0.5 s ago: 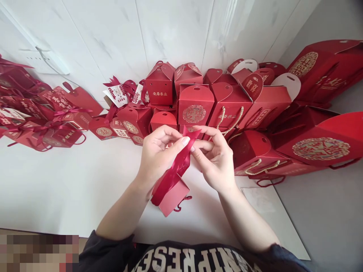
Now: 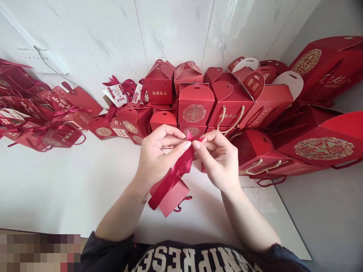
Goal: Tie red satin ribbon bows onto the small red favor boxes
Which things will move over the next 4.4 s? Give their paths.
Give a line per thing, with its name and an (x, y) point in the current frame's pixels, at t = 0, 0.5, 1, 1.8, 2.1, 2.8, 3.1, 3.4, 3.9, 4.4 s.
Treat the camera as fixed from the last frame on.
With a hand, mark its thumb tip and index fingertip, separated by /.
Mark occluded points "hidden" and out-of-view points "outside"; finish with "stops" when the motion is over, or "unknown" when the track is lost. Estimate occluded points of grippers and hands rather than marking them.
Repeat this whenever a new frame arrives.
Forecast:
small red favor box with cord handles: (171, 195) (170, 194) (170, 196) (175, 195) (182, 185) (187, 185) (187, 185) (187, 181) (190, 185) (192, 186)
red satin ribbon: (180, 165) (182, 168) (182, 169) (188, 165) (191, 161) (184, 160) (185, 154) (197, 149) (209, 153) (195, 148)
left hand: (191, 142)/(184, 140) (189, 146)/(186, 141) (186, 148)/(184, 138) (174, 215)/(182, 169) (187, 193)/(188, 166) (189, 185)/(195, 172) (188, 186)/(193, 176) (189, 185)/(193, 178) (192, 184)/(194, 179) (195, 184)/(198, 182)
right hand: (196, 145)/(201, 148) (192, 149)/(201, 151) (193, 149)/(195, 150) (204, 138)/(209, 144) (205, 139)/(209, 142) (187, 136)/(195, 144) (187, 125)/(195, 134) (208, 125)/(217, 134) (230, 128)/(235, 136) (201, 119)/(205, 128)

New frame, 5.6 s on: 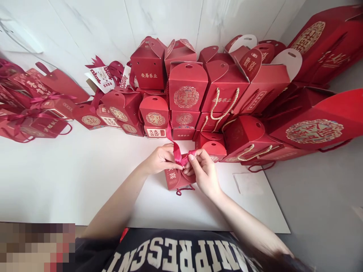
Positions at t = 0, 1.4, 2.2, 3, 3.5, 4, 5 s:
red satin ribbon: (181, 157) (180, 158) (174, 144) (170, 161) (170, 165) (172, 167) (175, 168)
left hand: (183, 169)/(184, 169) (183, 165)/(181, 168) (176, 166)/(177, 179) (181, 162)/(183, 172) (179, 162)/(182, 171) (180, 163)/(183, 171) (182, 168)/(181, 173)
right hand: (191, 155)/(191, 160) (177, 169)/(180, 174) (171, 149)/(177, 152) (179, 156)/(180, 162) (186, 190)/(189, 193) (186, 197)/(188, 197) (187, 213)/(189, 200)

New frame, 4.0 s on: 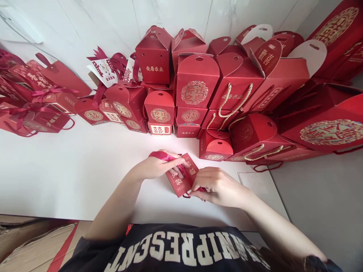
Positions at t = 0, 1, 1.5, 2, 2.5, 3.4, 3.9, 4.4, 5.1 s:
red satin ribbon: (177, 165) (180, 166) (178, 161) (181, 164) (181, 166) (177, 162) (179, 166) (183, 174) (175, 179)
left hand: (185, 161)/(189, 169) (188, 166)/(186, 171) (187, 162)/(187, 170) (187, 162)/(187, 169) (185, 160)/(186, 169) (186, 161)/(187, 170) (187, 163)/(185, 171) (183, 176)/(185, 174) (177, 170)/(182, 169)
right hand: (192, 196)/(194, 196) (193, 212)/(194, 199) (197, 172)/(191, 166) (194, 167)/(187, 167) (193, 178)/(193, 177) (198, 162)/(194, 163) (197, 191)/(199, 199) (193, 167)/(188, 168) (188, 170)/(183, 168)

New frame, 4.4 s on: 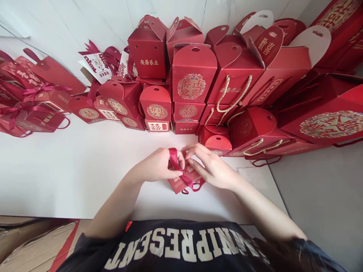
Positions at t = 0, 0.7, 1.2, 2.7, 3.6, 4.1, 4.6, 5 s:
red satin ribbon: (181, 172) (173, 176) (173, 177) (181, 171) (181, 172) (178, 173) stops
left hand: (181, 173)/(183, 171) (175, 167)/(180, 166) (177, 171)/(181, 171) (178, 172)/(182, 172) (177, 172)/(181, 171) (166, 170)/(161, 178) (149, 170)/(145, 193) (165, 168)/(162, 167)
right hand: (191, 164)/(186, 165) (186, 167)/(182, 165) (191, 168)/(185, 164) (186, 165)/(184, 174) (186, 168)/(197, 173) (188, 168)/(198, 174) (192, 170)/(199, 174) (190, 170)/(193, 170)

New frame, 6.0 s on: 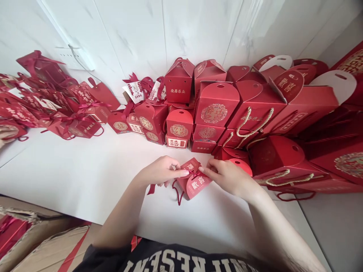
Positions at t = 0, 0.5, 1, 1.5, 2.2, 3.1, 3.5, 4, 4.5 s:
small red favor box with cord handles: (193, 179) (198, 178) (197, 174) (197, 175) (194, 175) (193, 173) (191, 174) (190, 171) (185, 168)
red satin ribbon: (192, 175) (196, 173) (195, 170) (195, 170) (192, 171) (188, 171) (188, 168) (189, 164) (185, 164)
left hand: (189, 171)/(179, 177) (191, 173)/(183, 181) (190, 168)/(184, 164) (195, 170)/(193, 169) (185, 169)/(178, 179) (179, 175)/(179, 176) (186, 169)/(186, 172) (188, 162)/(188, 162) (176, 162)/(176, 164)
right hand: (201, 168)/(212, 175) (201, 165)/(206, 169) (202, 163)/(208, 168) (205, 164)/(212, 169) (201, 167)/(205, 173) (200, 164)/(205, 170) (197, 162)/(201, 168) (196, 161)/(203, 170) (199, 161)/(203, 169)

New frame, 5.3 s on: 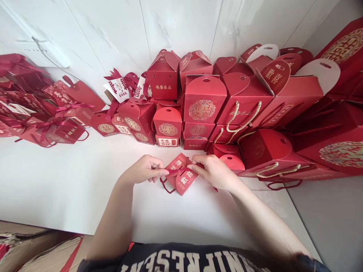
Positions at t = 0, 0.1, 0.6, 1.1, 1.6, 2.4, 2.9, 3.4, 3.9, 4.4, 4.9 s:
left hand: (169, 173)/(159, 179) (166, 178)/(159, 183) (176, 171)/(178, 172) (181, 163)/(181, 165) (181, 169)/(184, 164) (181, 165)/(177, 163) (179, 164)/(175, 163) (178, 163)/(175, 162) (178, 164)/(175, 163) (165, 162)/(161, 163) (170, 171)/(158, 178)
right hand: (190, 165)/(200, 171) (191, 165)/(199, 169) (191, 164)/(197, 167) (192, 166)/(200, 175) (184, 163)/(177, 166) (183, 160)/(184, 163) (180, 164)/(179, 165) (185, 158)/(184, 157) (180, 163)/(182, 162) (195, 154)/(197, 161) (191, 173)/(197, 175)

